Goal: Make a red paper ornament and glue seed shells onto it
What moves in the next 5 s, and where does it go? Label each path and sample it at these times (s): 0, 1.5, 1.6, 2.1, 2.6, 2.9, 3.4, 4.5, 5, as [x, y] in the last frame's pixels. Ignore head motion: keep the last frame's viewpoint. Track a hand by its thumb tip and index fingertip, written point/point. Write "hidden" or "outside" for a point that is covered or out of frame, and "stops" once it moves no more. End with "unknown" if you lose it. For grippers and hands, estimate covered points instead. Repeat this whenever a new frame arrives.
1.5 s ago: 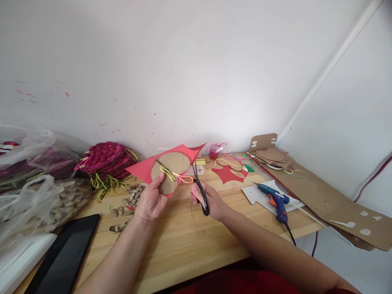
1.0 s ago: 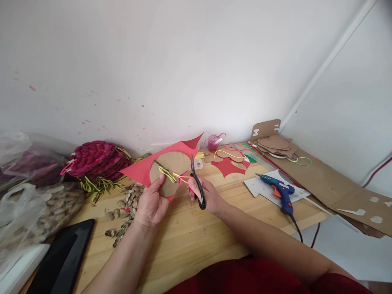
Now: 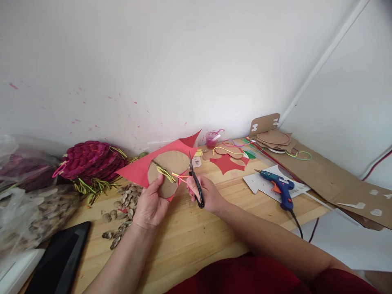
black-handled scissors: [196, 182] [199, 179] [200, 179] [201, 178] [205, 180] [207, 181] [214, 187] [221, 190] [226, 193]
red-backed cardboard ornament with yarn tassel: [168, 171] [162, 168] [162, 168] [160, 169] [167, 171] [169, 172] [175, 175] [181, 179] [185, 184]
large red paper sheet: [156, 155] [152, 151] [151, 150] [150, 150] [157, 151] [157, 152] [162, 152] [171, 152] [176, 153]
left hand: [162, 175]/[162, 164] [156, 173]/[152, 160] [155, 173]/[150, 159] [153, 173]/[149, 159] [160, 175]/[161, 163] [162, 175]/[162, 162] [167, 178]/[168, 164] [175, 182]/[174, 166] [178, 185]/[179, 171]
right hand: [187, 178]/[190, 189] [188, 180]/[198, 187] [189, 181]/[199, 187] [190, 184]/[204, 186] [191, 184]/[202, 188] [193, 184]/[205, 191] [202, 192]/[213, 194] [210, 195]/[222, 199] [211, 197]/[224, 201]

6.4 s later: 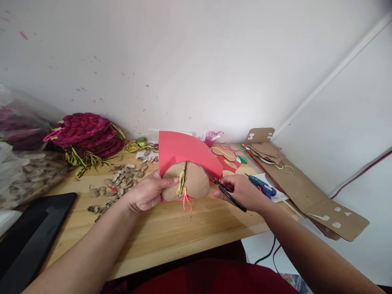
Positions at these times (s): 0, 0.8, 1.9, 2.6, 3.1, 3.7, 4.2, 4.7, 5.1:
black-handled scissors: [224, 190] [223, 190] [221, 190] [222, 189] [232, 195] [212, 182] [218, 174] [200, 173] [199, 174]
red-backed cardboard ornament with yarn tassel: [186, 180] [187, 185] [189, 191] [189, 193] [186, 187] [188, 187] [187, 177] [173, 169] [172, 169]
large red paper sheet: [186, 149] [191, 154] [201, 169] [201, 169] [194, 163] [184, 159] [188, 147] [188, 143] [190, 146]
left hand: [184, 182]/[184, 172] [185, 184]/[188, 171] [187, 190]/[190, 179] [188, 190]/[191, 180] [185, 186]/[188, 175] [186, 186]/[191, 176] [131, 163]/[190, 168] [176, 169]/[176, 153] [179, 166]/[171, 154]
right hand: [210, 194]/[228, 194] [211, 197]/[229, 194] [209, 197]/[226, 195] [210, 197]/[226, 195] [223, 207]/[239, 201] [198, 192]/[211, 190] [201, 179]/[205, 181] [183, 176]/[192, 178] [182, 177]/[189, 179]

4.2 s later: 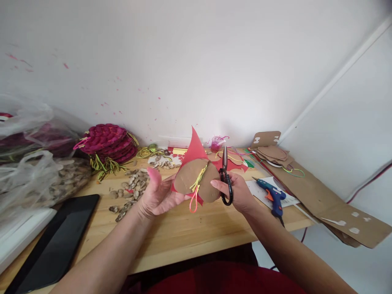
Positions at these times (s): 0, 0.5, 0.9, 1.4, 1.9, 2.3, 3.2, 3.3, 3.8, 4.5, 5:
black-handled scissors: [225, 176] [209, 176] [208, 177] [220, 194] [225, 198] [228, 200] [219, 193] [218, 193] [217, 193] [220, 193] [223, 193]
red-backed cardboard ornament with yarn tassel: [197, 180] [184, 172] [183, 172] [183, 173] [183, 175] [183, 176] [188, 179] stops
large red paper sheet: [197, 152] [197, 148] [199, 150] [205, 161] [207, 163] [208, 163] [218, 161] [218, 161] [218, 161] [218, 163] [218, 166]
left hand: [150, 166]/[200, 171] [187, 171]/[185, 158] [189, 169]/[181, 159] [187, 170]/[181, 158] [188, 171]/[183, 159] [188, 172]/[183, 160] [193, 175]/[189, 163] [193, 175]/[190, 165] [194, 175]/[191, 165] [194, 177]/[192, 167] [195, 178]/[194, 168]
right hand: [210, 182]/[214, 184] [193, 179]/[201, 181] [192, 180]/[198, 182] [211, 198]/[215, 205] [222, 198]/[219, 212] [229, 197]/[220, 215] [206, 191]/[217, 199] [206, 191]/[217, 199] [206, 192]/[218, 200] [210, 195]/[222, 201] [212, 198]/[224, 203]

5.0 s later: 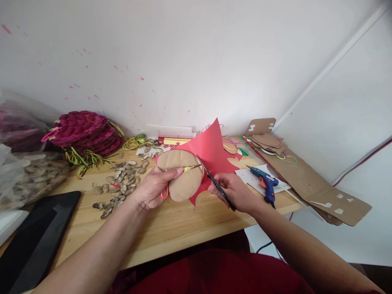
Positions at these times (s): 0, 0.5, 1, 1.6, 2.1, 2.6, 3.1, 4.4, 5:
red-backed cardboard ornament with yarn tassel: [181, 173] [182, 174] [182, 175] [181, 175] [182, 176] [182, 177] [184, 178] [184, 180] [185, 182]
large red paper sheet: [211, 155] [214, 158] [213, 161] [212, 163] [214, 163] [216, 164] [216, 165] [217, 189] [220, 193]
left hand: [186, 170]/[185, 159] [188, 172]/[186, 162] [188, 172]/[186, 164] [188, 172]/[186, 165] [188, 173]/[187, 167] [189, 174]/[188, 167] [189, 175]/[188, 170] [190, 178]/[190, 171] [190, 180]/[191, 171]
right hand: [205, 189]/[217, 193] [209, 191]/[221, 193] [207, 191]/[219, 194] [206, 189]/[219, 193] [206, 189]/[218, 193] [206, 187]/[219, 192] [210, 193]/[224, 193] [210, 188]/[224, 188] [209, 189]/[226, 184]

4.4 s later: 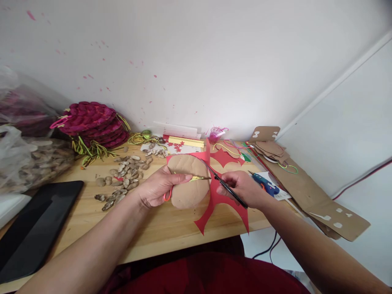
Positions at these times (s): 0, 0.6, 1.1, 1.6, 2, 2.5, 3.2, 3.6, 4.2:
black-handled scissors: [227, 187] [226, 185] [222, 180] [219, 176] [221, 176] [225, 176] [251, 186] [230, 172] [232, 160]
red-backed cardboard ornament with yarn tassel: [189, 180] [190, 181] [190, 182] [190, 183] [191, 184] [191, 184] [178, 168] [171, 160] [172, 161]
left hand: [195, 178]/[195, 171] [195, 180]/[195, 171] [196, 181]/[197, 171] [199, 184]/[201, 176] [203, 186]/[210, 183] [202, 188]/[208, 183] [187, 165]/[183, 158] [177, 157]/[173, 146] [179, 157]/[175, 148]
right hand: [213, 190]/[227, 192] [213, 190]/[230, 188] [212, 188]/[229, 184] [212, 187]/[230, 182] [213, 185]/[232, 180] [213, 184]/[231, 181] [235, 187]/[245, 192] [218, 174]/[223, 177] [212, 183]/[220, 173]

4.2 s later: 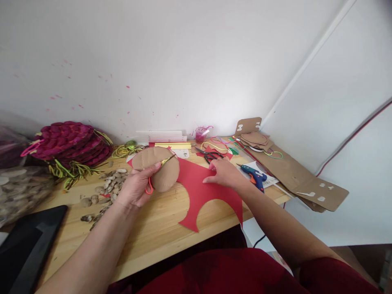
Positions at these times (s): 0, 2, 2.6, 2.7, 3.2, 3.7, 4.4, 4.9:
red-backed cardboard ornament with yarn tassel: [157, 167] [164, 172] [173, 173] [176, 164] [182, 159] [183, 161] [188, 181] [188, 196]
large red paper sheet: [205, 185] [270, 157] [274, 158] stops
left hand: [164, 163]/[159, 154] [171, 167]/[165, 159] [173, 174]/[173, 164] [160, 163]/[165, 156] [147, 151]/[158, 153] [167, 163]/[170, 158] [180, 188]/[184, 169] [179, 201]/[190, 183]
right hand: [204, 182]/[210, 171] [248, 141]/[247, 144] [187, 175]/[194, 174] [190, 170]/[198, 170] [199, 168]/[205, 170] [194, 165]/[201, 165] [212, 167]/[201, 173] [195, 198]/[202, 193]

